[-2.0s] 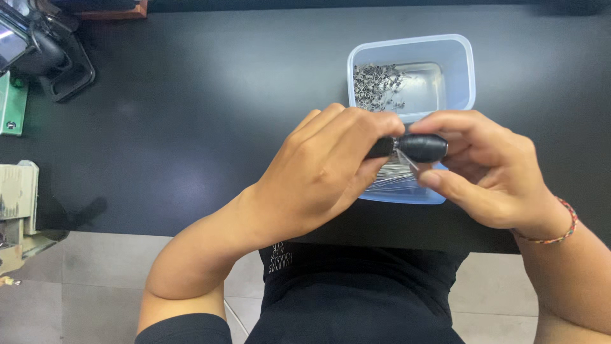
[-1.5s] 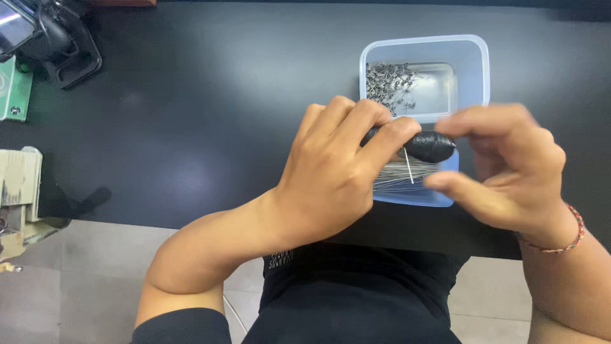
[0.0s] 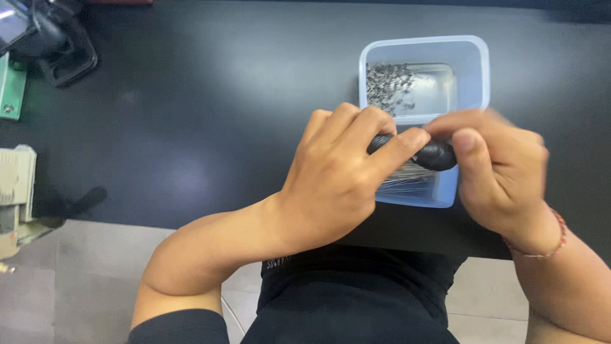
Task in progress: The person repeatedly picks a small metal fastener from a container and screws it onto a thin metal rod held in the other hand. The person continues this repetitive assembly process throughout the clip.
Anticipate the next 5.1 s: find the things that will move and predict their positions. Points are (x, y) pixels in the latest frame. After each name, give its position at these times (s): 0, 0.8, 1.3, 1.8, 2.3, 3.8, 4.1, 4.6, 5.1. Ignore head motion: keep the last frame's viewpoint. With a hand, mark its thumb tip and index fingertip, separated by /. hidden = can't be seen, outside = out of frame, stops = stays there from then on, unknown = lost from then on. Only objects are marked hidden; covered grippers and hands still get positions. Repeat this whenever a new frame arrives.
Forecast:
black-handled tool with metal rod: (379, 143) (347, 83) (383, 180) (394, 182) (386, 144) (399, 150) (371, 141) stops
thin metal wire: hidden hidden (427, 182) (423, 179) hidden (410, 158) (410, 157) hidden hidden
left hand: (373, 140)/(420, 134) (345, 94)/(362, 46) (393, 200)/(405, 178) (407, 201)/(425, 180) (375, 133)/(394, 129) (388, 131)/(424, 97) (368, 134)/(404, 129) (367, 136)/(403, 134) (374, 137)/(414, 135)
right hand: (465, 133)/(427, 136) (397, 180)/(424, 178) (452, 164)/(435, 178) (434, 162)/(420, 169) (444, 159)/(460, 112) (461, 137)/(440, 190) (445, 164)/(451, 123) (445, 156)/(442, 124) (460, 134)/(423, 136)

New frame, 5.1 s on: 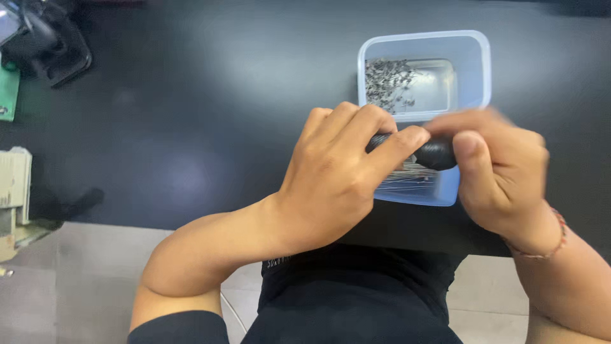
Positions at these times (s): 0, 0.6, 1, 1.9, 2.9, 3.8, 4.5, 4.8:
black-handled tool with metal rod: (376, 142) (367, 113) (362, 96) (400, 180) (387, 141) hidden (373, 139) (406, 156)
black oval winding handle: (436, 153) (474, 141) hidden hidden (445, 138) (442, 153) (432, 152) (437, 158)
thin metal wire: hidden hidden hidden (436, 153) hidden (414, 184) (414, 157) (411, 161)
left hand: (377, 136)/(418, 134) (352, 88)/(401, 66) (356, 97)/(382, 58) (412, 198)/(434, 179) (383, 138)/(398, 127) (388, 137)/(440, 126) (383, 135)/(411, 134) (381, 138)/(438, 109)
right hand: (466, 133)/(427, 134) (456, 148)/(474, 143) (435, 174)/(439, 192) (439, 166)/(431, 168) (454, 154)/(461, 134) (467, 120)/(452, 202) (447, 152)/(435, 132) (464, 136)/(432, 199)

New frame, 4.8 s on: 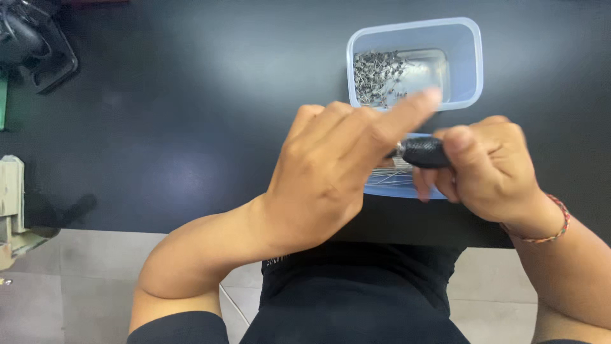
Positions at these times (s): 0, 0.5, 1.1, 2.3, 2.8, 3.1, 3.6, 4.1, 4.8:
black-handled tool with metal rod: (393, 151) (392, 148) hidden hidden (359, 98) (357, 107) (380, 184) (387, 175) (377, 135)
black oval winding handle: (426, 152) (425, 149) (444, 157) (482, 148) hidden hidden hidden hidden (434, 138)
thin metal wire: hidden hidden hidden hidden hidden hidden hidden (433, 142) (415, 151)
left hand: (368, 134)/(423, 103) (384, 132)/(422, 100) (407, 148)/(444, 128) (353, 105)/(398, 79) (336, 113)/(362, 92) (349, 118)/(376, 82) (397, 209)/(402, 180) (401, 199)/(415, 175) (365, 123)/(383, 123)
right hand: (451, 129)/(423, 193) (456, 133)/(447, 195) (417, 174)/(442, 142) (427, 135)/(438, 121) (436, 162)/(432, 184) (412, 169)/(428, 171) (437, 167)/(431, 187) (436, 161)/(412, 164) (432, 157)/(441, 122)

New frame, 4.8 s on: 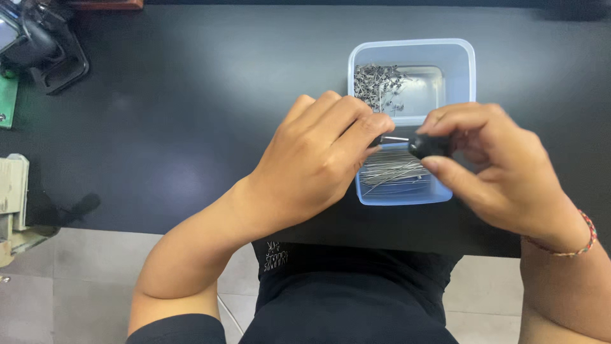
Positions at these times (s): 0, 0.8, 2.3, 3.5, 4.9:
black-handled tool with metal rod: (376, 140) (388, 151) (370, 149) (370, 131) (384, 174)
black oval winding handle: (431, 145) (420, 146) (435, 155) (445, 146) hidden
thin metal wire: (412, 156) (393, 166) (403, 176) hidden hidden
left hand: (366, 129)/(382, 129) (372, 139)/(394, 136) (383, 139)/(417, 135) (368, 146)/(401, 79) (397, 192)/(411, 170)
right hand: (428, 163)/(437, 130) (437, 154)/(417, 158) (451, 117)/(465, 194) (418, 150)/(441, 136) (425, 165)/(408, 163)

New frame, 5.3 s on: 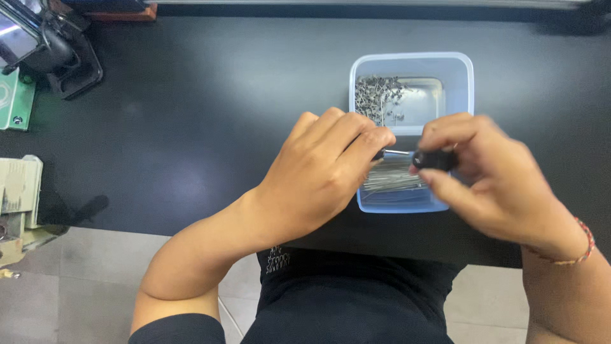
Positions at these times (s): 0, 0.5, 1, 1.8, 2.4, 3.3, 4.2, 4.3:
black-handled tool with metal rod: (379, 154) (405, 136) (389, 143) (406, 160) (401, 158) (372, 149) (365, 126) (367, 133)
black oval winding handle: (435, 160) (477, 136) (427, 142) (439, 158) (433, 160) (431, 160) hidden hidden
thin metal wire: hidden hidden (401, 142) (414, 161) (413, 161) hidden hidden hidden
left hand: (370, 148)/(385, 140) (394, 137)/(418, 122) (382, 149)/(401, 128) (397, 147)/(425, 114) (397, 148)/(428, 106) (372, 149)/(410, 144) (362, 140)/(389, 93) (361, 145)/(393, 101)
right hand: (425, 175)/(430, 146) (483, 157)/(497, 134) (443, 157)/(439, 127) (433, 171)/(452, 140) (458, 149)/(442, 198) (412, 181)/(434, 146) (411, 172)/(427, 185) (410, 173)/(427, 178)

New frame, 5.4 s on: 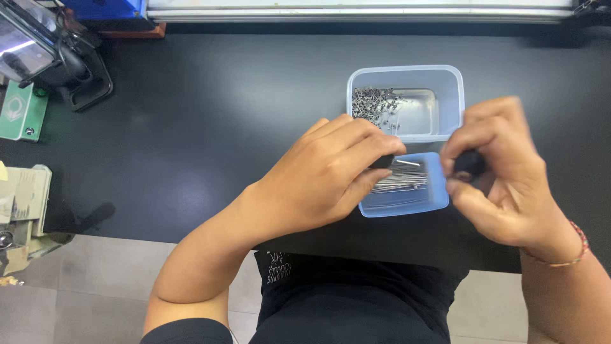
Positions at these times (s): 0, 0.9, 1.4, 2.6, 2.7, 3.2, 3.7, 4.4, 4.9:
black-handled tool with metal rod: (383, 161) (382, 158) (385, 164) (374, 155) (373, 155) (373, 157) (383, 152) (357, 134) (382, 184)
black oval winding handle: (469, 165) (415, 160) (429, 167) (431, 170) (431, 166) (433, 168) (424, 156) (450, 172) (474, 187)
thin metal wire: hidden hidden (413, 172) (402, 178) (400, 182) (404, 177) hidden hidden hidden
left hand: (384, 168)/(397, 153) (378, 158)/(390, 146) (384, 169)/(389, 148) (371, 152)/(426, 136) (367, 151)/(415, 150) (374, 152)/(418, 153) (389, 167)/(417, 102) (363, 153)/(386, 107) (394, 207)/(405, 182)
right hand: (457, 179)/(447, 166) (417, 176)/(421, 157) (427, 188)/(421, 148) (454, 140)/(441, 208) (448, 133)/(435, 210) (450, 134)/(440, 210) (407, 173)/(425, 140) (406, 176)/(418, 177) (420, 168)/(416, 177)

